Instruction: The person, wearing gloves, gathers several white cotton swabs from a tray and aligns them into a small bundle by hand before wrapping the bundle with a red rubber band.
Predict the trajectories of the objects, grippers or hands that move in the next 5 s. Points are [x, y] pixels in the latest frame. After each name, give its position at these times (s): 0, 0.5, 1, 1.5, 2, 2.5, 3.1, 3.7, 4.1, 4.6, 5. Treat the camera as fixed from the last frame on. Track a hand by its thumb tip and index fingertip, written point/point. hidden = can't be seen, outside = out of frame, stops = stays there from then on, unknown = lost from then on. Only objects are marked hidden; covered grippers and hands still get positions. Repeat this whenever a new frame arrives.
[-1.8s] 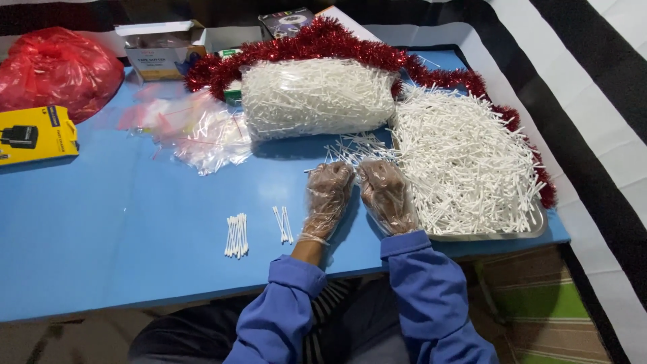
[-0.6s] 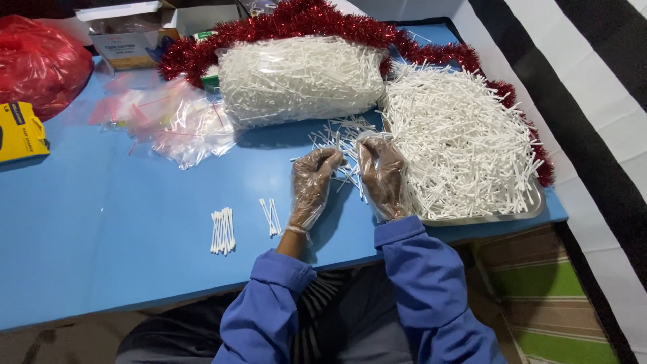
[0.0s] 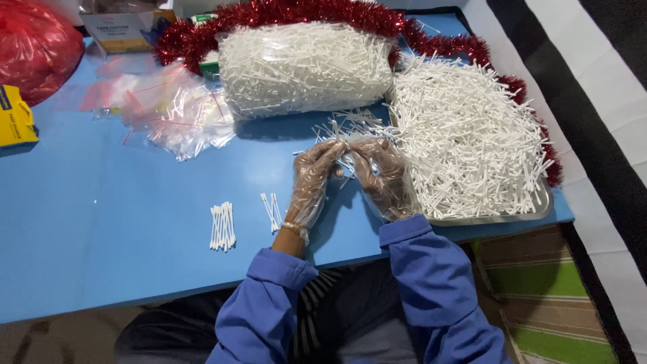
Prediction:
few white cotton swabs: [345, 150] [334, 145] [331, 145] [334, 147] [326, 160] [301, 167] [291, 222] [282, 215] [278, 217] [278, 217] hidden
left hand: [341, 145]/[342, 144] [336, 143]/[335, 142] [333, 145]/[332, 145] [339, 151]/[337, 148] [332, 159]/[329, 164] [276, 173]/[282, 174] [267, 238]/[267, 227] [294, 241]/[287, 230] [294, 245]/[288, 230] [294, 236]/[290, 227] [310, 188]/[306, 197]
right hand: [352, 152]/[349, 149] [348, 156]/[350, 157] [343, 158]/[343, 160] [340, 163]/[344, 163] [338, 165]/[338, 165] [330, 160]/[329, 157] [292, 200]/[292, 201] [282, 207]/[281, 204] [295, 235]/[297, 228] [346, 160]/[350, 167] [345, 156]/[349, 160]

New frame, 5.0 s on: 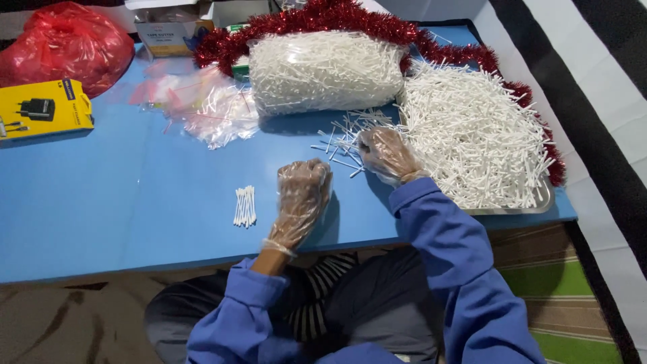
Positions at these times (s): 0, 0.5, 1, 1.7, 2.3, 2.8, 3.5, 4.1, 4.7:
single white cotton swab: hidden [352, 142] [348, 142] [340, 153] [337, 156] [324, 166] [308, 192] [306, 193] hidden
left hand: [327, 170]/[323, 178] [347, 143]/[337, 128] [350, 152]/[348, 149] [338, 158]/[341, 162] [334, 162]/[336, 167] [321, 173]/[322, 168] [298, 204]/[293, 201] [305, 206]/[297, 205] [286, 182]/[279, 185]
right hand: [359, 144]/[362, 149] [364, 153]/[356, 150] [354, 137]/[355, 120] [342, 146]/[344, 137] [339, 148]/[340, 135] [336, 170]/[330, 166] [311, 201]/[318, 204] [315, 205]/[311, 198] [309, 184]/[312, 192]

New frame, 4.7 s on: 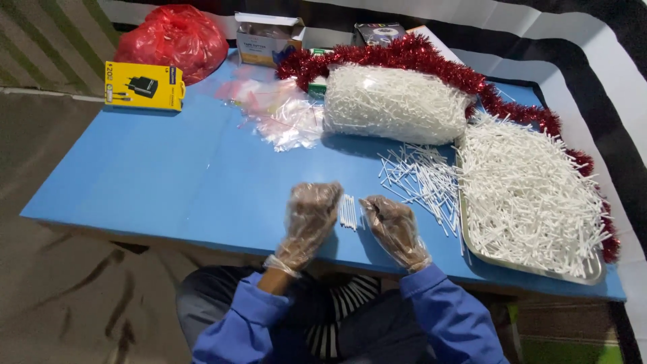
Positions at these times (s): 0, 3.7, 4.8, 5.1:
left hand: [339, 195]/[333, 196] [303, 128]/[306, 116] [323, 128]/[312, 115] [319, 121]/[314, 121]
right hand: [364, 201]/[365, 209] [324, 126]/[326, 131] stops

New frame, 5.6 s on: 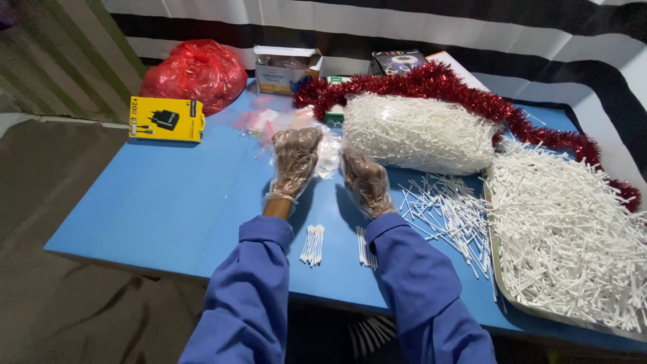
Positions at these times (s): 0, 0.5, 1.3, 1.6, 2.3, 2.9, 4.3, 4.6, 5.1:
small clear zip bag with red strip: [330, 144] [334, 151] [374, 186] [377, 197] [382, 207] [397, 196] [386, 209] [382, 213] [386, 206]
left hand: [312, 142]/[312, 145] [325, 153]/[328, 151] [367, 179]/[375, 172] [369, 187]/[378, 181] [380, 193]/[385, 184] [400, 203]/[398, 197] [382, 215]/[384, 214] [377, 207]/[373, 211] [376, 202]/[374, 207]
right hand: [341, 156]/[342, 156] [341, 154]/[338, 145] [385, 183]/[379, 179] [389, 202]/[385, 198] [395, 210]/[389, 207] [404, 197]/[402, 195] [391, 205]/[388, 211] [389, 214]/[387, 219] [399, 212]/[394, 210]

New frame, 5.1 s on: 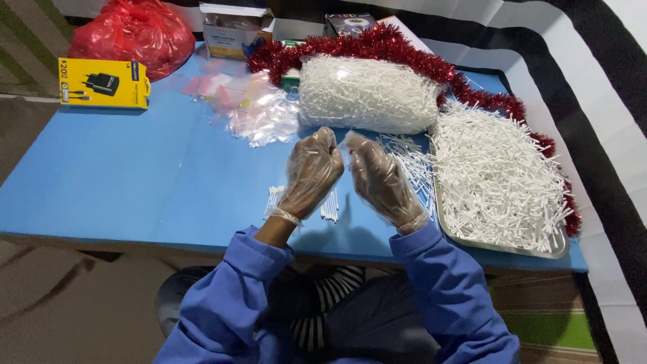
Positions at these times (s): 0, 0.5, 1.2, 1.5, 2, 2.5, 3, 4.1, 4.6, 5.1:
small clear zip bag with red strip: [343, 152] [348, 164] [350, 195] [346, 189] [318, 173] [311, 176] [310, 172] [307, 177] [311, 179] [317, 176]
small bundle of white cotton swabs: [330, 205] [330, 205] [330, 205] [330, 205] [330, 205] [330, 205] [328, 192] [349, 171] [352, 176] [336, 155]
left hand: [333, 151]/[332, 156] [339, 154]/[340, 148] [335, 192]/[341, 184] [338, 186]/[334, 186] [309, 168]/[300, 175] [298, 173]/[291, 186] [293, 179]/[296, 174] [301, 175]/[292, 184] [307, 175]/[299, 181] [308, 178]/[302, 179]
right hand: [354, 155]/[350, 153] [361, 172]/[361, 172] [357, 190]/[361, 184] [357, 184]/[355, 182] [348, 173]/[342, 167] [339, 194]/[339, 198] [332, 194]/[338, 189] [347, 179]/[347, 171] [347, 185]/[343, 183] [324, 163]/[327, 163]

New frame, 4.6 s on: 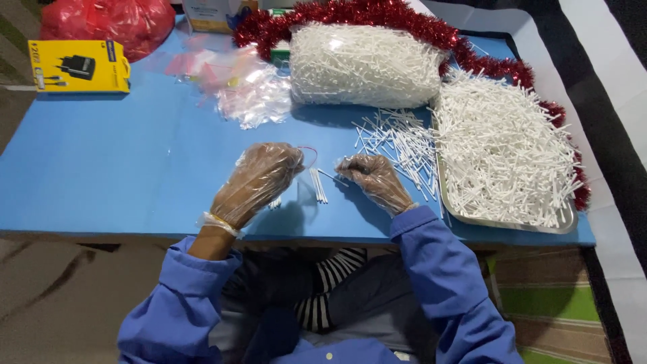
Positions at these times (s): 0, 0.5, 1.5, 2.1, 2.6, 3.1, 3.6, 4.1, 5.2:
small clear zip bag with red strip: [305, 167] [310, 163] [318, 164] [320, 160] [322, 165] [321, 166] [320, 167] [321, 168] [298, 167]
small bundle of white cotton swabs: [344, 167] [321, 148] [314, 159] [316, 161] [314, 173] [314, 176] [313, 176] [317, 175] [288, 175]
left hand: [301, 163]/[293, 169] [301, 166]/[295, 167] [317, 161]/[308, 169] [323, 166]/[316, 157] [313, 163]/[312, 154] [315, 160]/[309, 163] [317, 163]/[315, 162] [313, 172]/[314, 165] [287, 170]/[291, 155]
right hand: [344, 171]/[340, 169] [317, 150]/[321, 149] [323, 161]/[321, 165] [335, 173]/[322, 159] [337, 166]/[333, 169] [335, 167]/[336, 171] [337, 174]/[336, 175] [341, 171]/[331, 160] [319, 186]/[331, 182]

